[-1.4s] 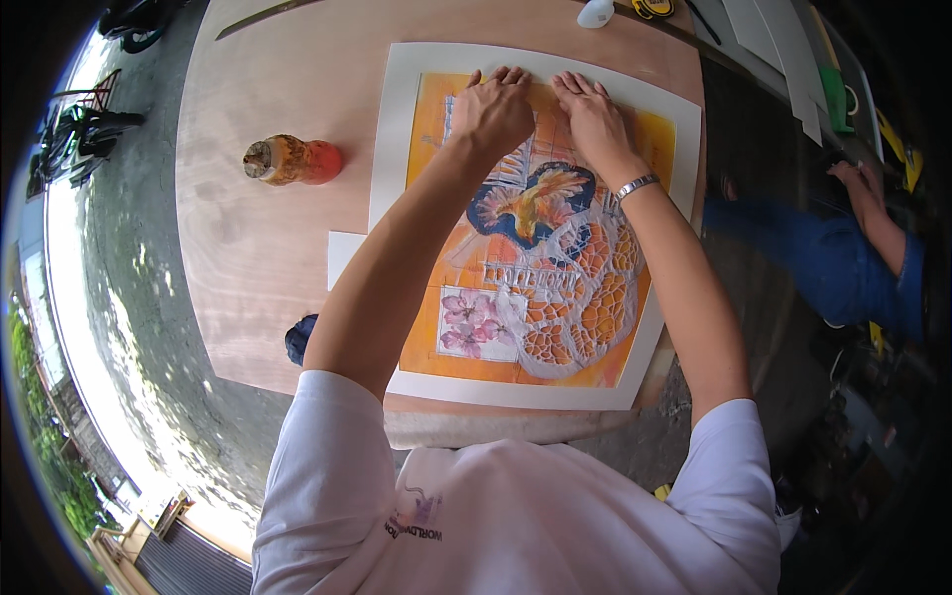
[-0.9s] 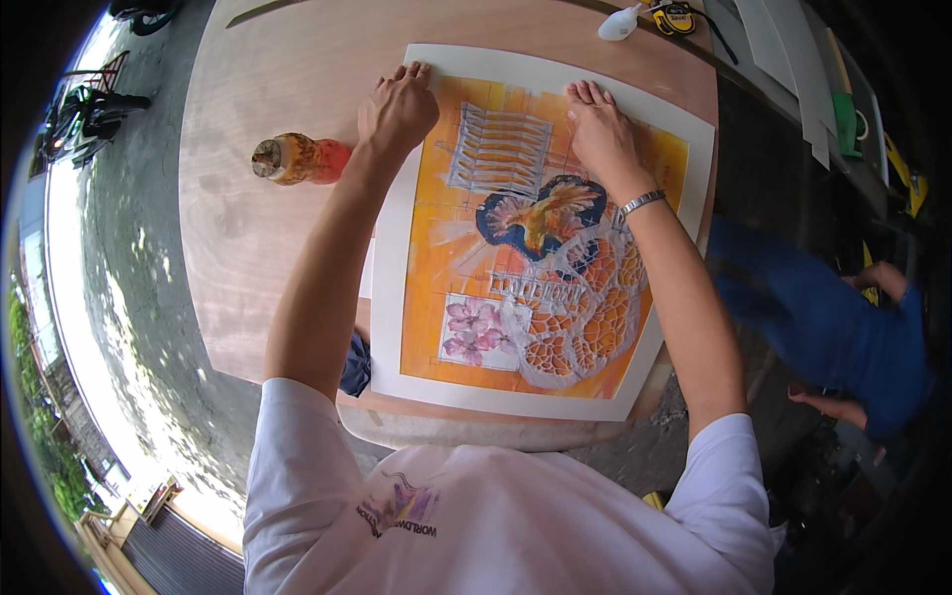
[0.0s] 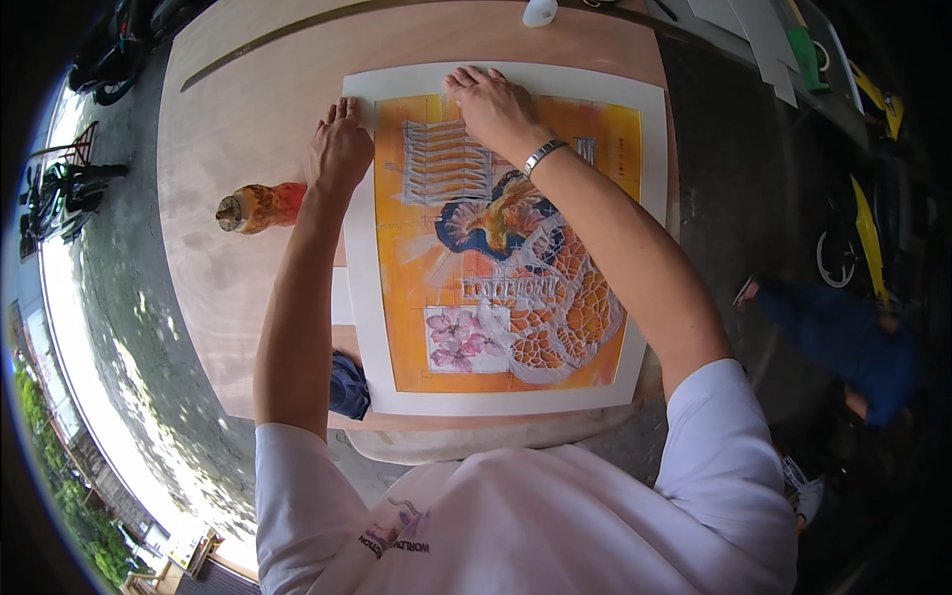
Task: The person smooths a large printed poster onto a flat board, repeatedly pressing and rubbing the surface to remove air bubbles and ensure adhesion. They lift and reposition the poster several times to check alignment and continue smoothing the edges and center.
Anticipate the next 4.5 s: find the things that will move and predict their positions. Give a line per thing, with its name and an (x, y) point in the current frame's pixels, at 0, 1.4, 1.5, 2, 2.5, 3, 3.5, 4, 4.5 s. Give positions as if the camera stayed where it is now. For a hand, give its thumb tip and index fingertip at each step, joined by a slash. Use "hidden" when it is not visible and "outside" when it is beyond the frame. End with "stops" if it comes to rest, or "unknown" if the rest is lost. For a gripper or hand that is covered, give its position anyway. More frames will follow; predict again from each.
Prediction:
left hand: (350, 124)/(351, 97) (364, 151)/(345, 134) (364, 156)/(346, 139) (367, 145)/(335, 133) (344, 137)/(334, 137) (372, 133)/(332, 113) (382, 231)/(337, 190) (368, 233)/(335, 222) (378, 243)/(338, 207)
right hand: (469, 98)/(450, 78) (662, 146)/(666, 125) (659, 147)/(667, 127) (645, 130)/(672, 126) (664, 124)/(673, 126) (685, 138)/(682, 133) stops

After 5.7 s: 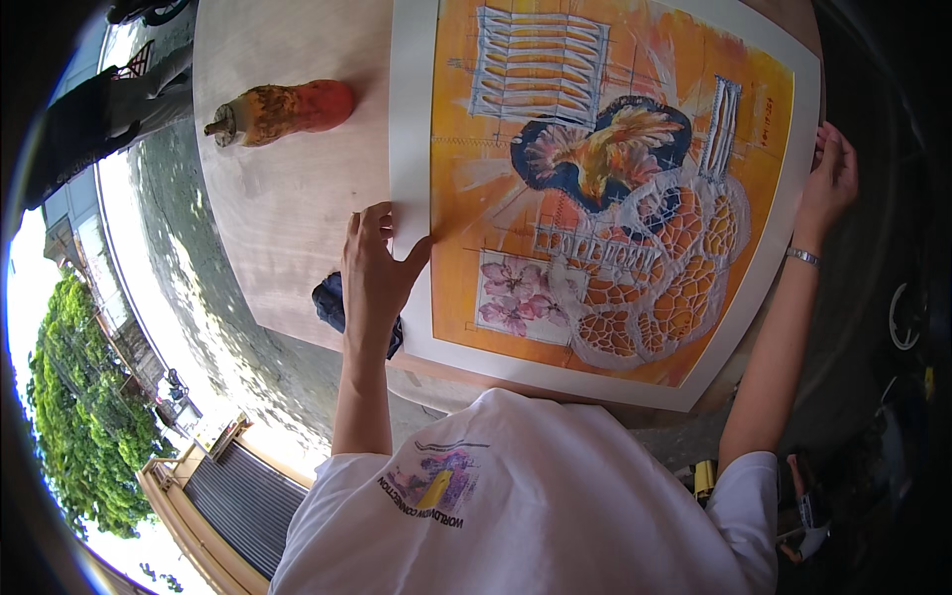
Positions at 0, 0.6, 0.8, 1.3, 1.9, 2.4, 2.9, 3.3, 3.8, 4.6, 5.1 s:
orange art poster with white mat border: (610, 189) (610, 189) (606, 191) (606, 191) (607, 209) (607, 209) (608, 199) (594, 206) (590, 188) (591, 195) (563, 188)
left hand: (426, 241)/(392, 208) (421, 238)/(392, 209) (414, 229)/(387, 210) (420, 215)/(393, 196) (550, 379)/(537, 371) (622, 416)/(609, 406) (605, 345)/(581, 338) (599, 358)/(589, 346) (589, 356)/(588, 357) (583, 382)/(597, 372) (577, 399)/(596, 386)
right hand: (833, 133)/(824, 123) (832, 130)/(823, 121) (816, 118)/(818, 116) (759, 206)/(796, 202) (742, 348)/(744, 343) (761, 357)/(759, 354) (822, 314)/(820, 307) (829, 95)/(820, 82) (714, 4)/(723, 1) outside/(732, 11) outside

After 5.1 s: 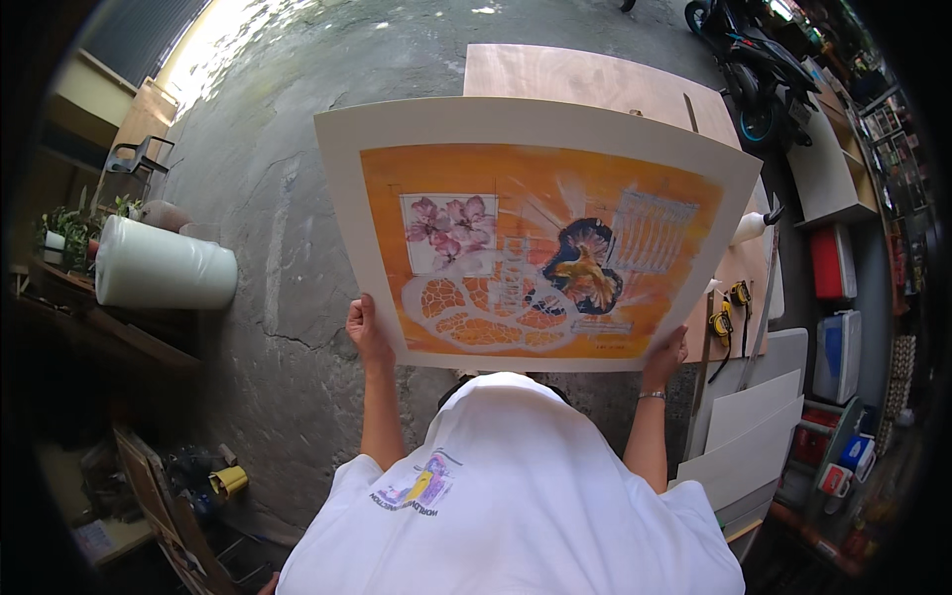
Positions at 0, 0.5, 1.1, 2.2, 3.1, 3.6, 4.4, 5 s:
orange art poster with white mat border: (535, 256) (530, 260) (538, 258) (537, 279) (546, 285) stops
left hand: (362, 296)/(373, 311) (360, 321)/(371, 335) (375, 318)/(386, 313) (483, 370)/(464, 328) (524, 410)/(530, 380) (524, 410)/(529, 381) (525, 412)/(534, 390) (523, 401)/(535, 385)
right hand: (688, 328)/(668, 321) (675, 306)/(655, 304) (718, 314)/(698, 316) (653, 351)/(663, 344) (590, 402)/(585, 378) (589, 399)/(585, 378) (595, 414)/(590, 391) (598, 400)/(589, 385)

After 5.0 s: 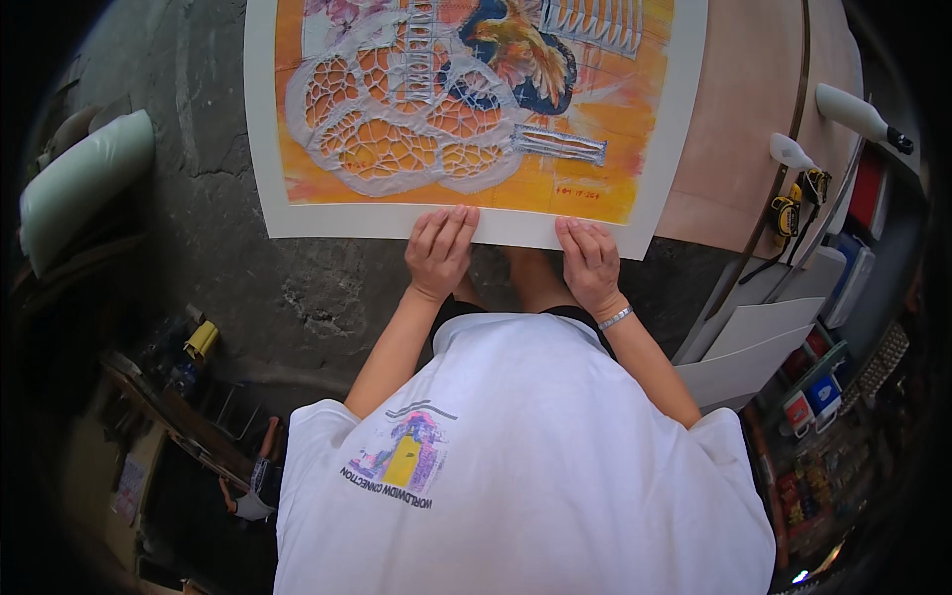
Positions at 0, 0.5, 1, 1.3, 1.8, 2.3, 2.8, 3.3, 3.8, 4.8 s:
left hand: (459, 231)/(475, 211) (506, 248)/(460, 207) (494, 244)/(455, 202) (499, 248)/(472, 202) (496, 251)/(483, 204) (499, 249)/(493, 205) (495, 250)/(492, 205) (471, 249)/(452, 203) (497, 251)/(498, 208) (365, 239)/(341, 196)
right hand: (570, 243)/(558, 221) (562, 251)/(562, 214) (561, 256)/(564, 215) (581, 265)/(590, 222) (551, 262)/(552, 219) (550, 265)/(556, 219) (553, 259)/(553, 215) (589, 263)/(606, 222) (512, 259)/(517, 215) (368, 245)/(359, 203)

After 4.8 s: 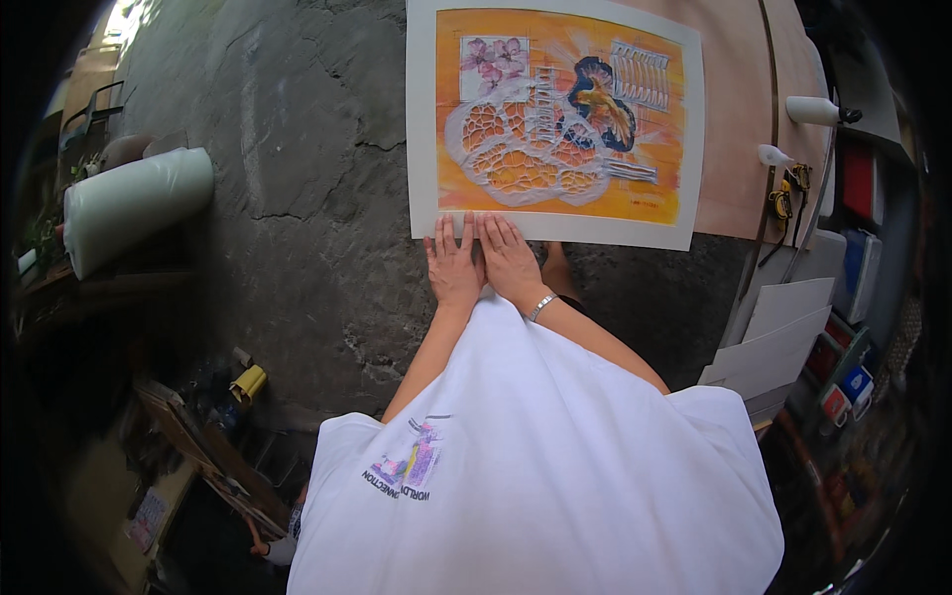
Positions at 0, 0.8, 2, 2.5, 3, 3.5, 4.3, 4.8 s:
left hand: (481, 252)/(468, 213) (462, 255)/(443, 212) (495, 261)/(489, 219) (458, 258)/(451, 218) (455, 271)/(434, 233) (534, 281)/(534, 240) (435, 230)/(418, 203) (427, 118)/(409, 102)
right hand: (488, 253)/(484, 218) (592, 254)/(606, 219) (516, 249)/(522, 215) (577, 258)/(586, 223) (635, 268)/(662, 239) (561, 274)/(568, 240) (659, 231)/(683, 206) (678, 132)/(693, 107)

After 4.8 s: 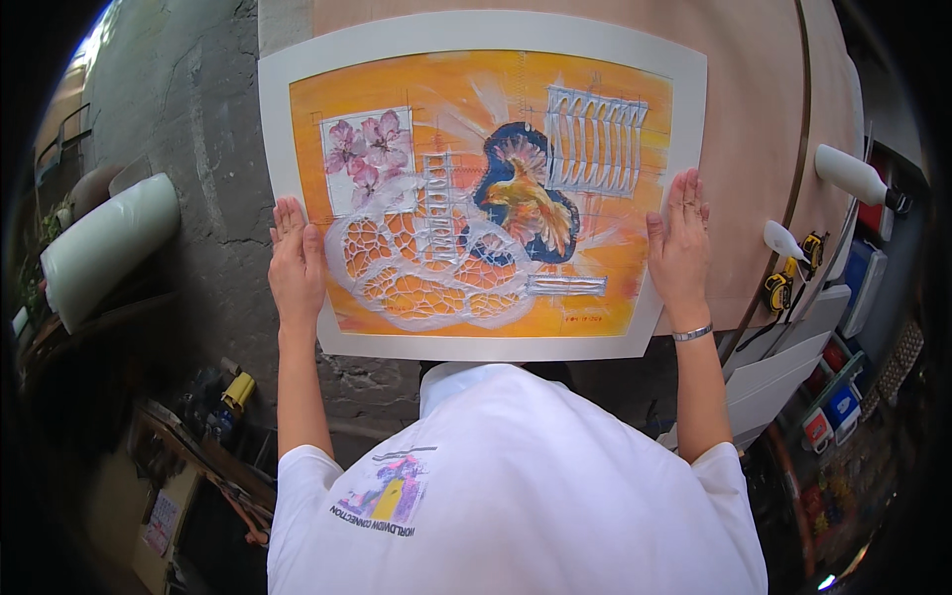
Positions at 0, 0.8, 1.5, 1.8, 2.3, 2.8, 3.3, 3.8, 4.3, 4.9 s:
left hand: (311, 226)/(294, 199) (393, 69)/(387, 38) (433, 78)/(433, 38) (340, 84)/(339, 54) (285, 119)/(275, 109) (297, 107)/(287, 110) (297, 106)/(279, 99) (407, 81)/(398, 46) (533, 77)/(524, 42) (650, 90)/(638, 58)
right hand: (651, 212)/(681, 173) (601, 71)/(600, 41) (538, 70)/(530, 42) (609, 78)/(602, 51) (478, 63)/(465, 37) (382, 72)/(370, 50) (330, 85)/(320, 65) (428, 74)/(421, 47) (547, 74)/(542, 50) (659, 87)/(652, 74)

